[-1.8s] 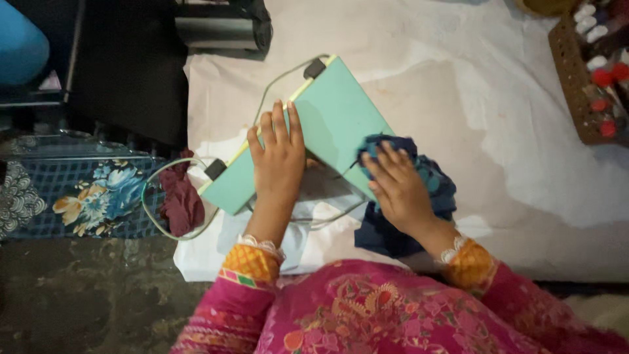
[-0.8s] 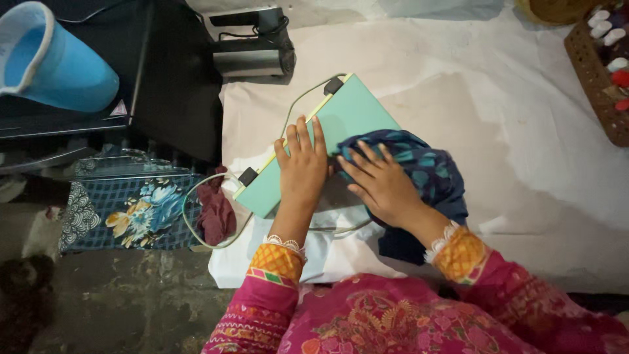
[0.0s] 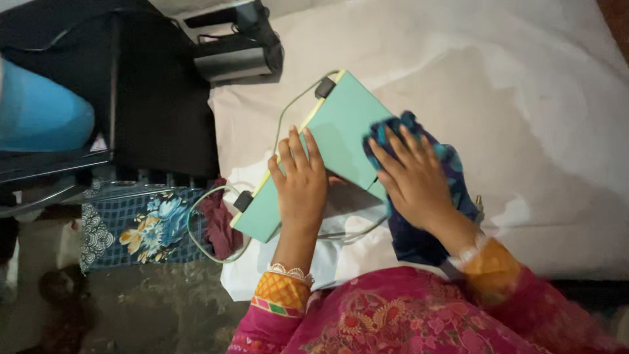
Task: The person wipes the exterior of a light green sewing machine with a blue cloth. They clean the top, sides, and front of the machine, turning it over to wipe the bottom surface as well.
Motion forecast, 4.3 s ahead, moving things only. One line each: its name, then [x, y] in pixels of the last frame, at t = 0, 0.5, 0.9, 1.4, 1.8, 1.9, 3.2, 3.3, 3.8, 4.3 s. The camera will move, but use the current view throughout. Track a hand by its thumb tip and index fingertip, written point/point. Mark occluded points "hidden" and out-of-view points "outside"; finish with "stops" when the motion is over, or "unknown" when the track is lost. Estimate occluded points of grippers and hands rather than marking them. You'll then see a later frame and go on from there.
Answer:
blue polka-dot cloth: [425, 187] [407, 165] [399, 170] [445, 199] [415, 179] [415, 183] [375, 156] [381, 156] [419, 182] [374, 153]
left hand: [333, 173]/[303, 128] [332, 173]/[308, 130] [330, 173]/[307, 127] [334, 174]/[302, 130] [319, 160]/[303, 129] [314, 160]/[302, 129] [330, 164]/[310, 122] [335, 172]/[307, 124] [304, 154]/[296, 124] [326, 176]/[301, 129]
right hand: [379, 176]/[374, 143] [335, 161]/[322, 128] [360, 112]/[371, 82] [486, 134]/[476, 139] [363, 167]/[352, 132] [366, 200]/[349, 170] [335, 101]/[332, 64] [344, 106]/[343, 69] [394, 192]/[385, 160] [318, 99]/[313, 64]

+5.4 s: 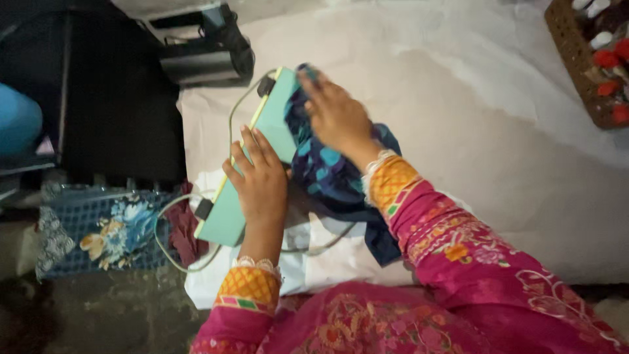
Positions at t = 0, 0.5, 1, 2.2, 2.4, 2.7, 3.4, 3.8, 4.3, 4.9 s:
light green machine with power cord: [282, 149] [298, 153] [290, 151] [286, 152] [282, 150] [285, 150] [304, 146] [293, 156] [295, 145] [302, 146]
blue polka-dot cloth: [342, 167] [428, 191] [385, 198] [364, 190] [360, 174] [361, 168] [386, 217] [370, 170] [390, 181] [424, 211]
left hand: [285, 172]/[254, 132] [277, 160]/[250, 136] [279, 160]/[250, 137] [268, 160]/[251, 138] [269, 160]/[247, 138] [296, 168]/[248, 138] [276, 148]/[257, 127] [298, 169]/[261, 140] [310, 166]/[258, 131] [299, 156]/[260, 128]
right hand: [308, 105]/[302, 74] [530, 120]/[509, 121] [346, 188]/[342, 173] [316, 190]/[311, 179] [303, 164]/[302, 150] [305, 93]/[314, 70] [422, 109]/[421, 126] [291, 147]/[289, 122] [334, 84]/[345, 86] [382, 155]/[386, 131]

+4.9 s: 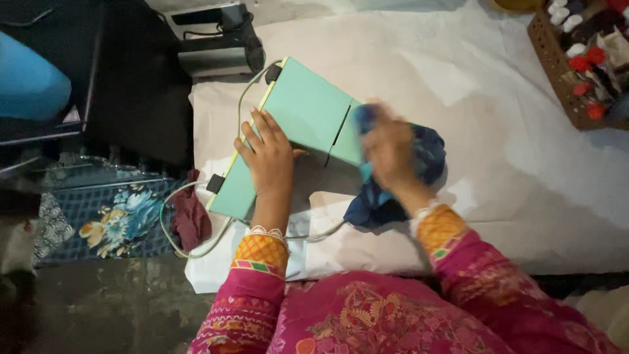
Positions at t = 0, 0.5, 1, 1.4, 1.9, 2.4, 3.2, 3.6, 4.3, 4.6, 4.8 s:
light green machine with power cord: [297, 133] [299, 138] [296, 134] [298, 135] [309, 138] [301, 145] [294, 154] [270, 118] [269, 81] [266, 90] [276, 103]
blue polka-dot cloth: [398, 172] [400, 178] [401, 165] [411, 191] [413, 203] [413, 203] [413, 203] [413, 203] [378, 207] [403, 184] [415, 176]
left hand: [294, 142]/[260, 110] [303, 160]/[265, 118] [388, 173]/[365, 114] [373, 169]/[351, 127] [317, 209]/[299, 182] [366, 214]/[324, 174] [331, 229]/[297, 181] [288, 138]/[252, 100] [273, 20]/[256, 20] [296, 34]/[271, 37] [306, 73]/[286, 73]
right hand: [366, 139]/[370, 119] [387, 180]/[383, 182] [375, 141]/[373, 136] [425, 151]/[423, 151] [424, 141]/[435, 130] [381, 149]/[381, 137] [360, 212]/[371, 179] [407, 130]/[408, 123] [385, 191]/[398, 155] [440, 146]/[430, 155] [463, 138]/[446, 138]

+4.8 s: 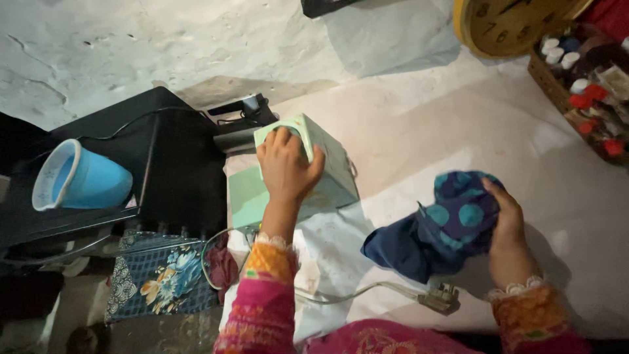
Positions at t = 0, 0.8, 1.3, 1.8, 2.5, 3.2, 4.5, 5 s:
light green machine with power cord: [295, 177] [305, 182] [313, 180] [315, 165] [291, 225] [264, 227] [252, 192] [256, 190]
blue polka-dot cloth: [442, 226] [392, 208] [366, 248] [395, 219] [331, 212] [315, 239] [312, 267] [287, 293]
left hand: [319, 147]/[302, 149] [313, 190]/[293, 132] [317, 177]/[293, 162] [299, 166]/[272, 153] [287, 195]/[272, 186] [229, 196]/[233, 201] [157, 155]/[174, 163] [171, 135]/[188, 145]
right hand: [487, 182]/[470, 182] [418, 174]/[408, 165] [364, 213]/[355, 220] [402, 185]/[394, 189] [302, 198]/[300, 159] [294, 176]/[278, 147] [290, 263]/[266, 261] [295, 209]/[280, 199]

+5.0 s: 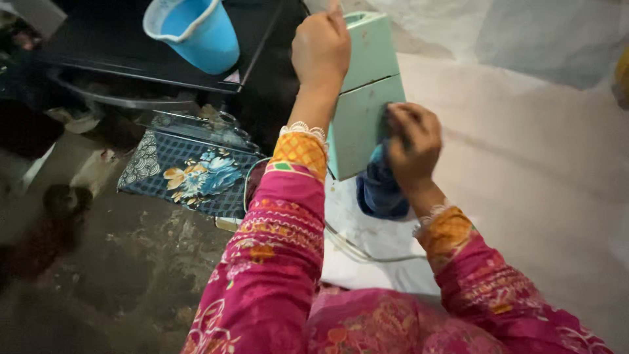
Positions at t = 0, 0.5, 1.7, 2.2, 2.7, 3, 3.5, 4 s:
light green machine with power cord: [359, 103] [381, 108] [364, 80] [363, 104] [388, 132] [397, 133] [393, 134] [399, 139]
blue polka-dot cloth: [383, 179] [381, 197] [439, 163] [430, 154] [425, 171] [424, 171] [424, 173] [427, 179]
left hand: [337, 5]/[332, 29] [409, 43]/[386, 61] [303, 59]/[296, 76] [307, 139]/[314, 140] [346, 174]/[359, 171] [339, 181]/[353, 184] [327, 196]/[329, 186] [328, 197]/[328, 188]
right hand: [396, 130]/[394, 111] [402, 166]/[393, 176] [443, 96]/[449, 91] [420, 95]/[434, 78] [415, 127]/[429, 109] [424, 128]/[433, 114] [433, 131]/[440, 114] [443, 141]/[449, 124]

